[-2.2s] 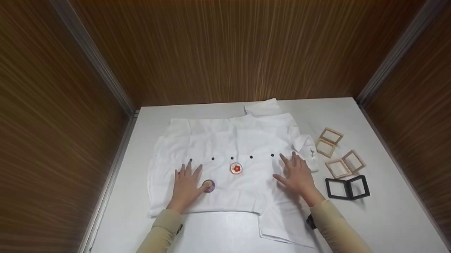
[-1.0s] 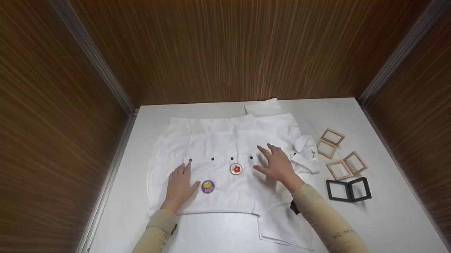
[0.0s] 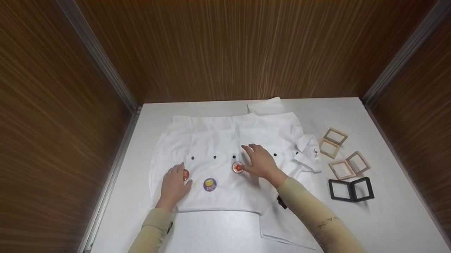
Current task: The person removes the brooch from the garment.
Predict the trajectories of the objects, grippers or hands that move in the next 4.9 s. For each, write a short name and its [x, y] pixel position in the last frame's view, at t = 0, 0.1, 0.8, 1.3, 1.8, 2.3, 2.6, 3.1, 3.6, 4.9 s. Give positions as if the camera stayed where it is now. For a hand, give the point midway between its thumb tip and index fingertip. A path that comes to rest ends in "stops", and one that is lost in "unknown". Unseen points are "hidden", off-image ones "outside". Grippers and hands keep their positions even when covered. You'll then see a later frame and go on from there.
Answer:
right hand: [245, 154] [243, 154] [228, 155] [216, 159] [213, 163] [203, 167] [202, 167] [197, 172] [196, 173] [193, 173]

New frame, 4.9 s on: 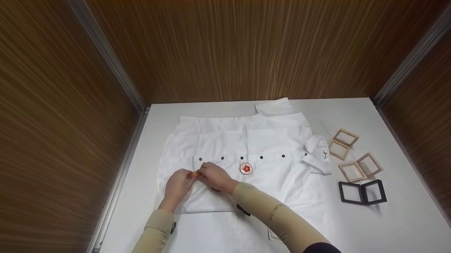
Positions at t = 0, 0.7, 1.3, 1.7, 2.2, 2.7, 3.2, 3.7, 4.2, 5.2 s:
right hand: [201, 174] [201, 169] stops

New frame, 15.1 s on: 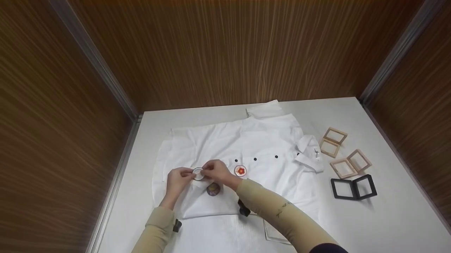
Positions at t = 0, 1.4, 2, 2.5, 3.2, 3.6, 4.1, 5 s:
round red brooch with yellow flower: [198, 174] [201, 170] [200, 171] [201, 171] [202, 173] [203, 172] [205, 171] [213, 171]
left hand: [199, 171] [201, 170] [202, 171] [200, 168] [202, 169] [202, 169] [205, 168] [213, 168]
right hand: [206, 170] [207, 168] [208, 166] [210, 166] [210, 168] [211, 168] [213, 166] [220, 166]

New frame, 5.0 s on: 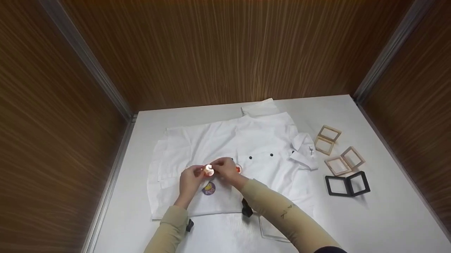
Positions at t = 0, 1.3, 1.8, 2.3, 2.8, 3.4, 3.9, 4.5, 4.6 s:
round red brooch with yellow flower: [209, 170] [226, 167] [233, 164] [240, 162] [247, 161] [252, 160] [258, 158] [264, 157] [265, 157]
left hand: [208, 167] [217, 165] [220, 163] [224, 163] [230, 164] [232, 164] [237, 166] [242, 166] [243, 166]
right hand: [215, 165] [233, 160] [240, 157] [248, 157] [254, 156] [259, 154] [266, 152] [272, 152] [273, 152]

